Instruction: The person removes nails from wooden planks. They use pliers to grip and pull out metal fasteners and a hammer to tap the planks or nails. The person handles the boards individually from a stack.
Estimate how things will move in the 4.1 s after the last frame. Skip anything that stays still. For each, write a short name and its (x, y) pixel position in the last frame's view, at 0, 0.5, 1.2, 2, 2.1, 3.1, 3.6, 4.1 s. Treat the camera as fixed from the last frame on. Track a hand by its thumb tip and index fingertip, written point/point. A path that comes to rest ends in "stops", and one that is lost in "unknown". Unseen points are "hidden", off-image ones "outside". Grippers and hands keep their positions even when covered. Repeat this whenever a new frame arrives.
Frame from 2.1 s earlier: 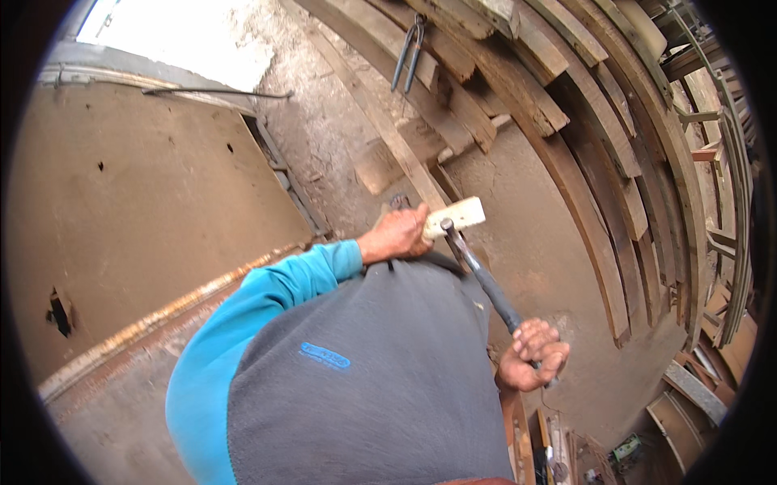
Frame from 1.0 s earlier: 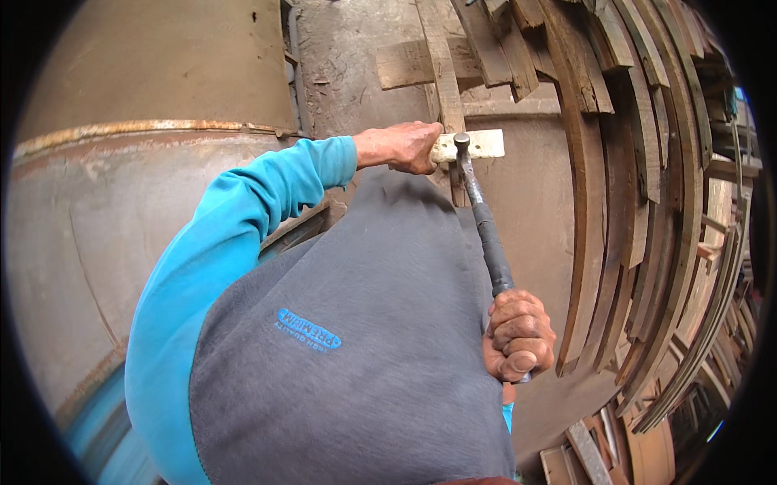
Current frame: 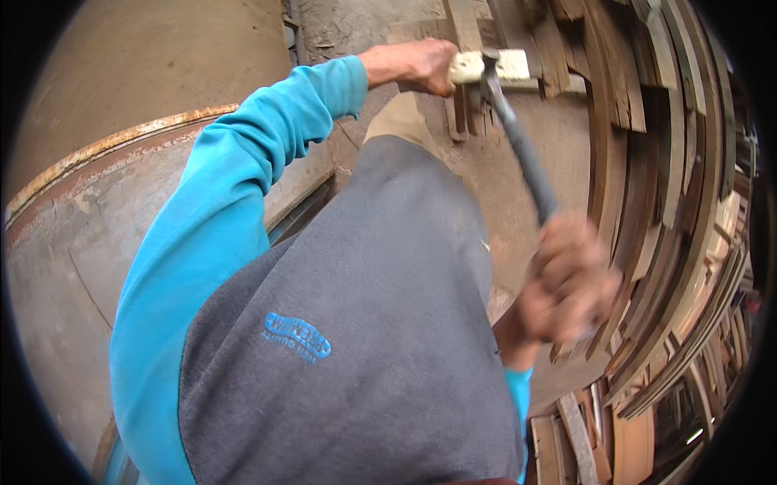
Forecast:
claw hammer with wrapped handle: (520, 143) (537, 123) (548, 22) outside outside outside outside outside
small pale wood block: (483, 65) (482, 54) (484, 13) (464, 7) (469, 10) (481, 17) (492, 23) (493, 16)
left hand: (449, 89)/(446, 73) (448, 73)/(443, 61) (454, 40)/(442, 35) (437, 32)/(443, 29) (438, 35)/(443, 32) (446, 36)/(443, 33) (459, 32)/(451, 31) (451, 42)/(446, 43)
right hand: (568, 292)/(555, 293) (592, 227)/(583, 239) (677, 169)/(656, 185) unknown

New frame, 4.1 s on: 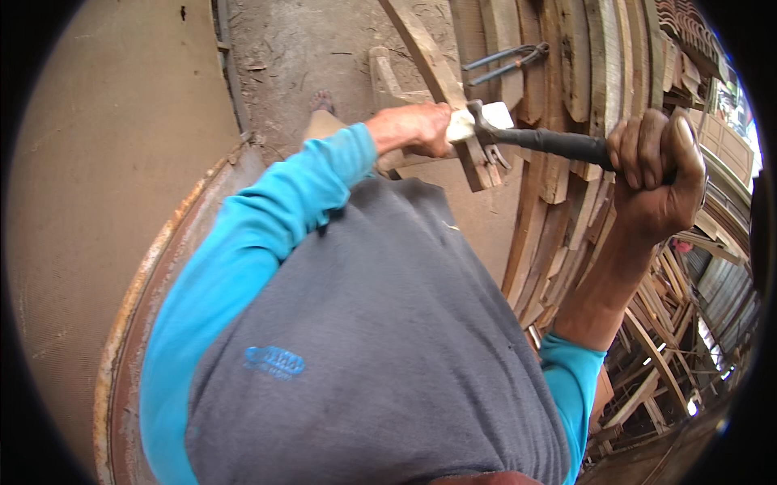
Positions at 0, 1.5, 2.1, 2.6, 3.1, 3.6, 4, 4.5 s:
claw hammer with wrapped handle: (544, 141) (544, 127) (548, 133) (508, 50) (509, 63) (460, 46) (492, 82) (545, 180)
small pale wood block: (471, 122) (470, 133) (467, 128) (476, 132) (473, 133) (463, 114) (448, 151) (391, 98)
left hand: (434, 149)/(425, 140) (446, 158)/(432, 148) (445, 154)/(431, 143) (457, 156)/(435, 145) (450, 157)/(430, 144) (466, 150)/(466, 122) (442, 154)/(442, 145) (378, 81)/(388, 106)
right hand: (667, 133)/(652, 169) (656, 102)/(647, 135) (657, 93)/(641, 129) outside outside outside (592, 73)/(569, 97) (619, 233)/(596, 234)

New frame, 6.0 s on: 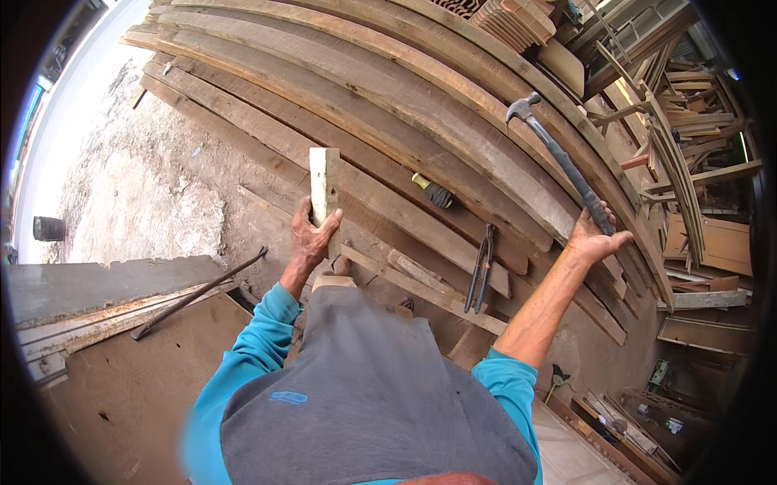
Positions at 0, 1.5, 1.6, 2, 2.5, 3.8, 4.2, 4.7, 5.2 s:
claw hammer with wrapped handle: (565, 164) (545, 168) stops
small pale wood block: (325, 196) (380, 81) stops
metal pincer pliers: (482, 267) (526, 339) (530, 343) (524, 329) (530, 353) (452, 369) (454, 367) (464, 369) (465, 370)
long narrow wooden plank: (376, 267) (384, 273) (375, 270) (368, 275) (332, 273) (382, 274) (375, 282) (351, 281) (350, 282)
left hand: (339, 214)/(324, 203) (307, 198)/(303, 197) (309, 212)/(308, 216) (359, 259)/(345, 247) (344, 261)/(342, 266) (343, 229)/(347, 227) (343, 238)/(345, 240) (340, 244)/(342, 251) (342, 244)/(346, 251)
right hand: (631, 243)/(612, 221) (511, 338)/(519, 338) (519, 342)/(529, 341) (514, 334)/(534, 333) (519, 355)/(539, 352) (446, 377)/(445, 366) (450, 378)/(449, 373) (467, 374)/(467, 375) (468, 377)/(473, 372)

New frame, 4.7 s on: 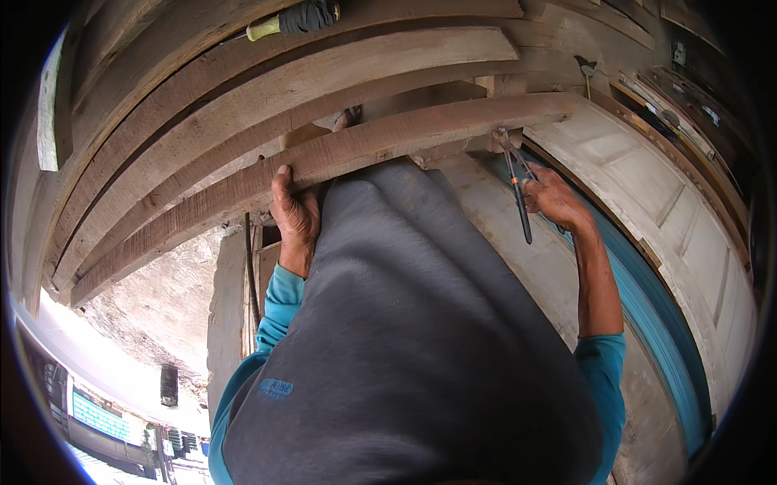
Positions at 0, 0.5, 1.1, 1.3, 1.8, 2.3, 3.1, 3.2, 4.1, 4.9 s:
metal pincer pliers: (520, 179) (521, 180) (473, 198) (505, 185) (517, 184) (526, 183) (509, 179) (511, 172) hidden (513, 187)
long narrow wooden plank: (328, 155) (329, 157) (328, 157) (329, 157) (329, 157) (332, 160) (312, 162) (288, 173) (246, 173) (327, 153)
left hand: (278, 171)/(289, 157) (279, 171)/(291, 155) (279, 167)/(288, 150) (278, 169)/(293, 152) (279, 169)/(289, 154) (284, 177)/(274, 151) (268, 179)/(287, 169) (251, 191)/(276, 178) (203, 191)/(212, 182) (171, 208)/(179, 188)
right hand: (526, 182)/(523, 168) (528, 182)/(528, 163) (471, 206)/(471, 199) (508, 192)/(514, 176) (523, 191)/(525, 174) (525, 182)/(518, 175) (502, 175)/(501, 173) (504, 166)/(504, 165) (452, 92)/(454, 86) (522, 192)/(512, 188)

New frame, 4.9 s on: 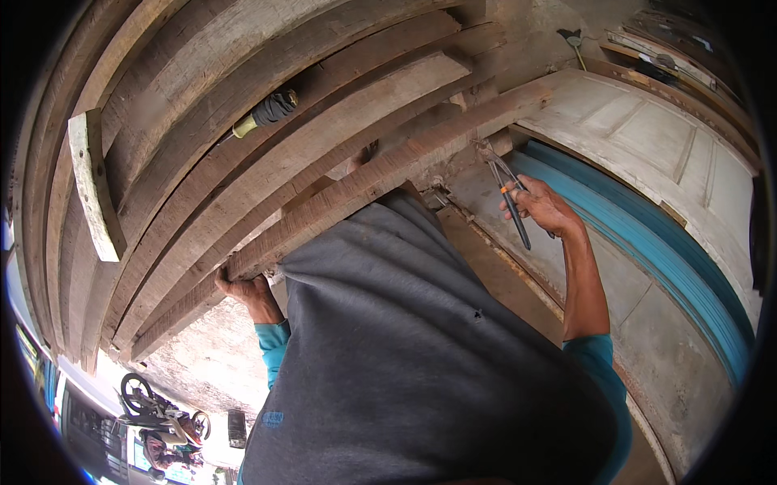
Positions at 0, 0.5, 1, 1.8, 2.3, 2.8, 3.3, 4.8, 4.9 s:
metal pincer pliers: (506, 189) (500, 182) (503, 184) (492, 193) (479, 194) (482, 193) (486, 193) (502, 141) (504, 138)
long narrow wooden plank: (340, 198) (339, 197) (340, 202) (340, 208) (332, 215) (331, 214) (337, 216) (346, 169) (346, 169)
right hand: (515, 192)/(508, 189) (512, 185)/(498, 184) (513, 185)/(498, 184) (484, 193)/(480, 203) (472, 194)/(468, 200) (485, 198)/(473, 197) (480, 199)/(479, 214) (492, 161)/(488, 170) (494, 158)/(490, 167)

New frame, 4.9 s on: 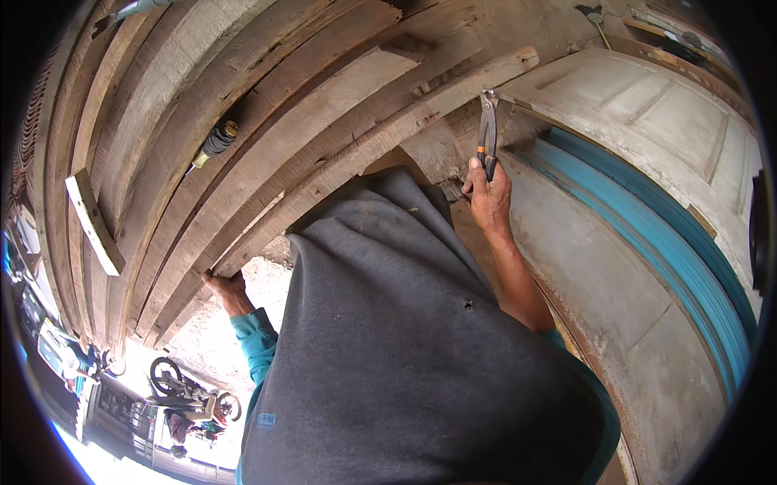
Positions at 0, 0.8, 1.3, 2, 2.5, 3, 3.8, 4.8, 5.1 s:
metal pincer pliers: (487, 136) (529, 116) (533, 112) (560, 119) (532, 116) (540, 114) (552, 151) (530, 151) (524, 129)
long narrow wooden plank: (340, 170) (322, 145) (316, 143) (320, 143) (314, 142) (317, 145) (332, 168) (354, 156) (341, 149)
right hand: (474, 160)/(473, 170) (537, 130)/(522, 107) (544, 128)/(526, 108) (563, 126)/(550, 130) (544, 127)/(523, 112) (553, 118)/(527, 109) (557, 149)/(549, 160) (531, 164)/(525, 147) (523, 147)/(519, 133)

